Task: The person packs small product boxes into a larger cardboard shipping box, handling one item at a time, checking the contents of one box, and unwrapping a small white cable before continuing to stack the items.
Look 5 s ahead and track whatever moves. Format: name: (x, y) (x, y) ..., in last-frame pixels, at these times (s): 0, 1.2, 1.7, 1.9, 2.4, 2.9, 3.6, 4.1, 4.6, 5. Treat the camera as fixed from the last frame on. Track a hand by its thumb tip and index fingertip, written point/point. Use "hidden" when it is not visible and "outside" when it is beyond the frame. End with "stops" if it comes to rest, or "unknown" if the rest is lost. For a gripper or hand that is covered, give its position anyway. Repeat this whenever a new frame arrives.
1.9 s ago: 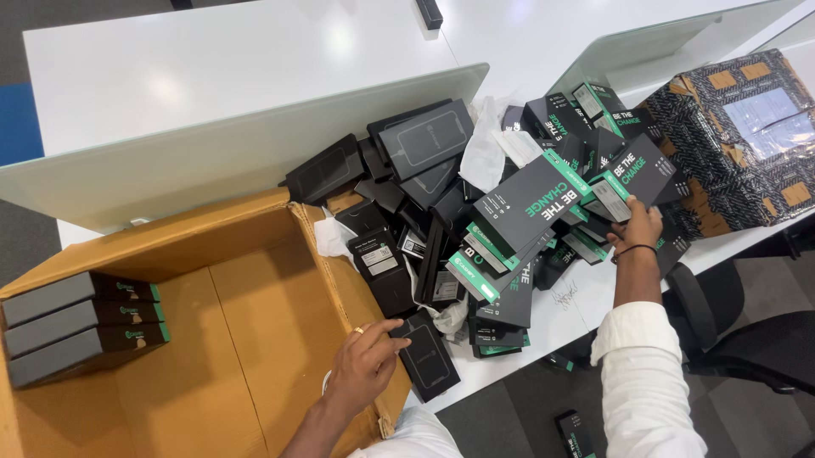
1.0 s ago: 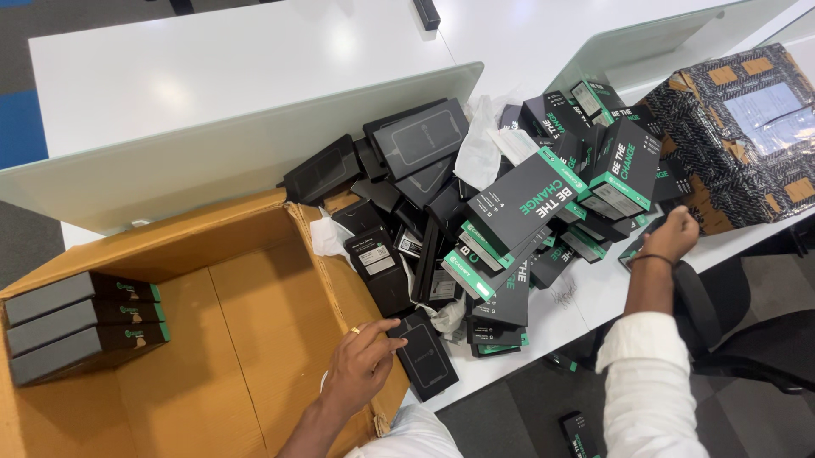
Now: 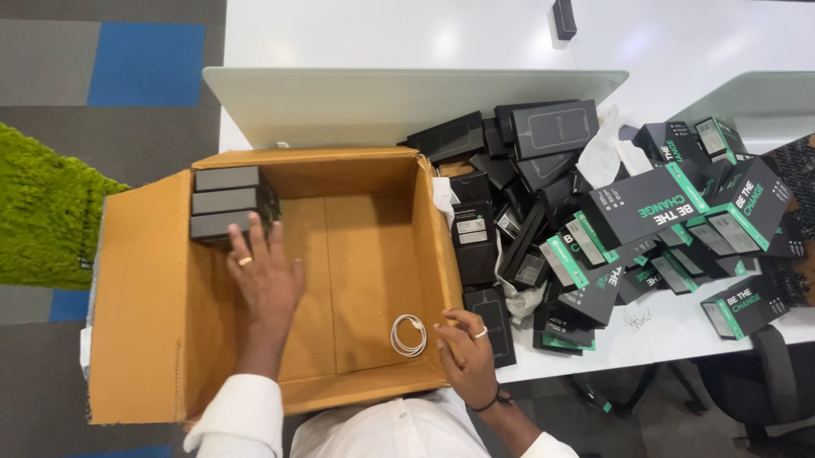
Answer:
black and green phone box: (229, 229) (326, 354) (348, 329) (341, 326) (350, 298) (337, 306) (325, 329) (327, 329) (327, 325) (331, 323)
left hand: (298, 262)/(275, 222) (275, 326)/(292, 285) (325, 308)/(304, 263) (327, 315)/(310, 272) (328, 341)/(335, 271) (316, 337)/(325, 265) (308, 300)/(287, 264) (309, 303)/(288, 264) (307, 300)/(283, 265) (301, 295)/(285, 266)
right hand: (441, 342)/(438, 330) (370, 361)/(333, 342) (380, 342)/(358, 327) (369, 344)/(350, 321) (347, 344)/(383, 275) (331, 346)/(367, 281) (351, 351)/(341, 326) (341, 357)/(340, 320) (336, 357)/(338, 312) (340, 352)/(350, 296)

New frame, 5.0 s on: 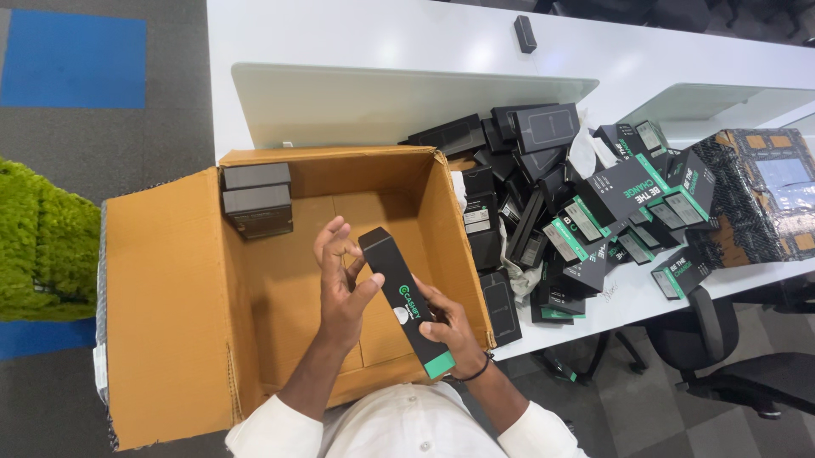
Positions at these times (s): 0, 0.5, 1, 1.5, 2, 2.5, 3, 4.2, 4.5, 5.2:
black and green phone box: (405, 303) (438, 277) (432, 286) (429, 288) (431, 282) (431, 284) (434, 295) (451, 275) (447, 281) (437, 294)
left hand: (378, 278)/(360, 252) (387, 282)/(376, 283) (406, 271)/(389, 242) (402, 279)/(385, 248) (417, 284)/(396, 252) (416, 290)/(388, 246) (404, 282)/(384, 247) (436, 304)/(407, 241) (427, 297)/(400, 249) (428, 293)/(402, 251)
right hand: (424, 327)/(407, 280) (458, 305)/(436, 288) (455, 316)/(433, 273) (452, 323)/(429, 273) (454, 316)/(429, 272) (456, 324)/(433, 273) (468, 337)/(435, 294) (475, 322)/(456, 262) (473, 329)/(455, 268) (447, 322)/(456, 240)

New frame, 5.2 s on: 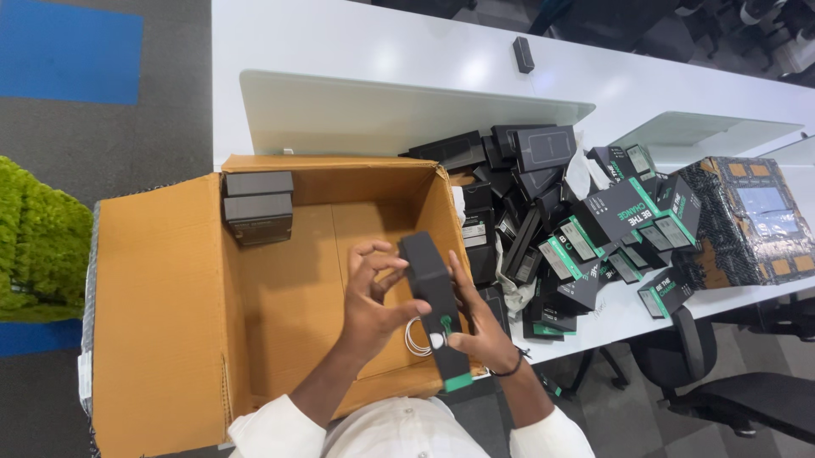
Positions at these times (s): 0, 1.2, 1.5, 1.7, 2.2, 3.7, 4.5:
black and green phone box: (436, 309) (478, 281) (498, 286) (459, 291) (421, 303) (503, 292) (649, 213)
left hand: (427, 308)/(401, 265) (303, 281)/(322, 242) (251, 262)/(318, 216) (324, 275)/(349, 243) (406, 300)/(387, 249) (443, 291)/(449, 273) (442, 289)/(445, 273)
right hand: (445, 338)/(454, 255) (528, 275)/(500, 242) (557, 275)/(483, 236) (497, 260)/(451, 248) (437, 288)/(426, 255) (489, 326)/(474, 333) (649, 239)/(627, 243)

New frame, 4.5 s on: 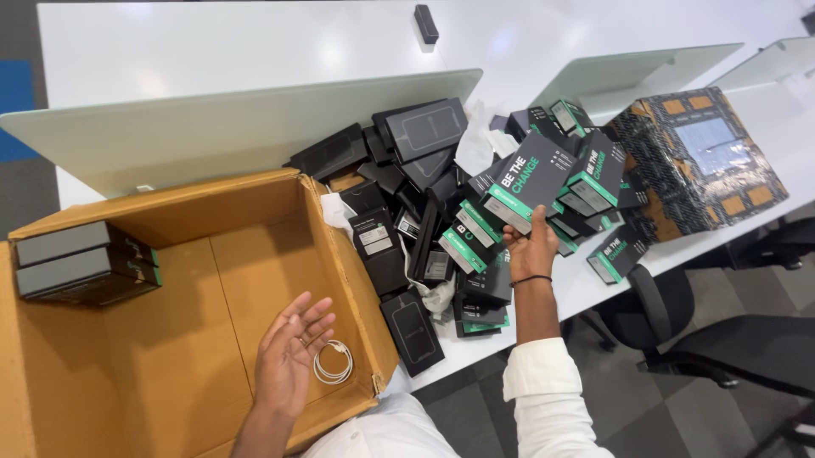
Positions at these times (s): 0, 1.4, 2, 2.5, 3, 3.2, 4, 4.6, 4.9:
black and green phone box: (528, 181) (509, 171) stops
black and green phone box: (87, 276) (86, 294) (191, 373) (215, 327) (216, 349) (215, 347) (221, 338) (214, 343) (312, 283)
left hand: (293, 319)/(307, 296) (118, 319)/(93, 272) (157, 396)/(164, 343) (165, 362)/(212, 307) (156, 366)/(194, 289) (158, 364)/(186, 279) (184, 352)/(182, 280) (191, 353)/(161, 302) (72, 342)/(115, 298)
right hand: (542, 207)/(525, 214) (320, 354)/(323, 336) (252, 393)/(245, 319) (223, 384)/(230, 304) (247, 385)/(252, 314) (247, 379)/(250, 311) (252, 373)/(261, 304) (255, 378)/(268, 310) (356, 316)/(338, 287)

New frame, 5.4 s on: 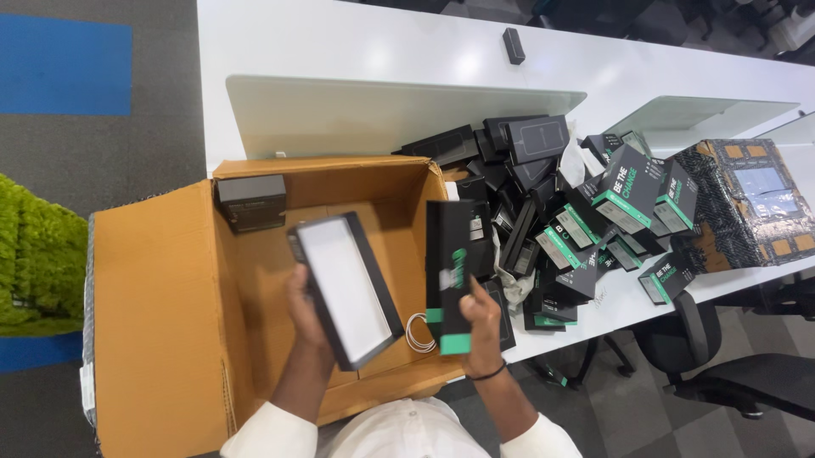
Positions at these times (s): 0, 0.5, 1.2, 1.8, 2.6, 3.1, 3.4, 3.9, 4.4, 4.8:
black and green phone box: (450, 276) (405, 291) (464, 296) (622, 311) (661, 184) (650, 181) (662, 184) stops
black and green phone box: (252, 202) (252, 202) (252, 202) (252, 202) (252, 202) (252, 202) (252, 202) (252, 202) (252, 203) (285, 237)
left hand: (302, 266)/(323, 231) (373, 274)/(365, 230) (444, 285)/(431, 240) (588, 325)/(586, 307) (502, 292)/(504, 279) (431, 280)/(433, 268) (396, 286)/(398, 273) (338, 282)/(336, 269) (280, 238)/(270, 192) (299, 249)/(296, 222)
right hand: (472, 290)/(454, 266) (420, 327)/(437, 273) (454, 342)/(470, 280) (610, 344)/(616, 309) (646, 199)/(673, 180) (630, 204)/(670, 180) (521, 266)/(540, 238) (455, 300)/(467, 269) (454, 300)/(472, 268) (451, 307)/(461, 276)

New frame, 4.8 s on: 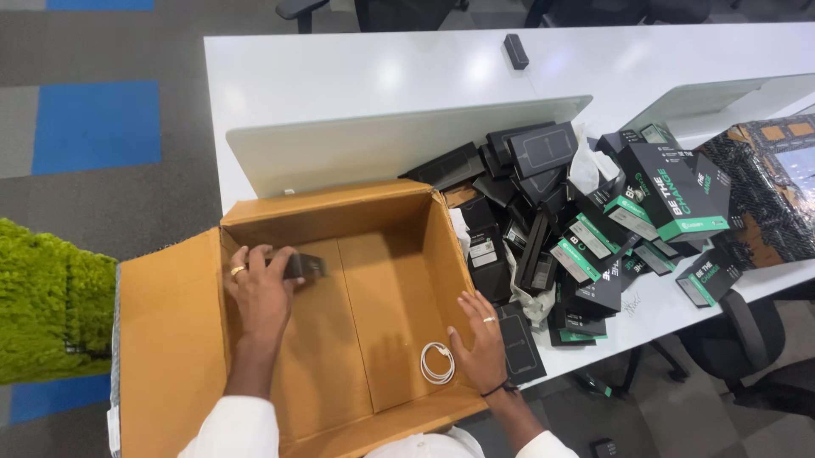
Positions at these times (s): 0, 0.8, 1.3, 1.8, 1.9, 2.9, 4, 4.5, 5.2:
black and green phone box: (285, 268) (427, 296) (411, 319) (419, 323) (418, 322) (414, 319) (414, 313) (441, 311) (502, 270)
left hand: (299, 279)/(294, 254) (329, 331)/(349, 274) (354, 321)/(366, 265) (378, 318)/(361, 275) (377, 318)/(360, 277) (362, 312)/(348, 285) (384, 322)/(365, 254) (354, 305)/(380, 278) (300, 279)/(355, 257)
right hand: (453, 329)/(460, 297) (441, 357)/(448, 286) (425, 366)/(423, 307) (434, 364)/(432, 308) (435, 364)/(433, 309) (432, 365)/(431, 309) (432, 356)/(432, 301) (474, 336)/(463, 294) (537, 303)/(480, 269)

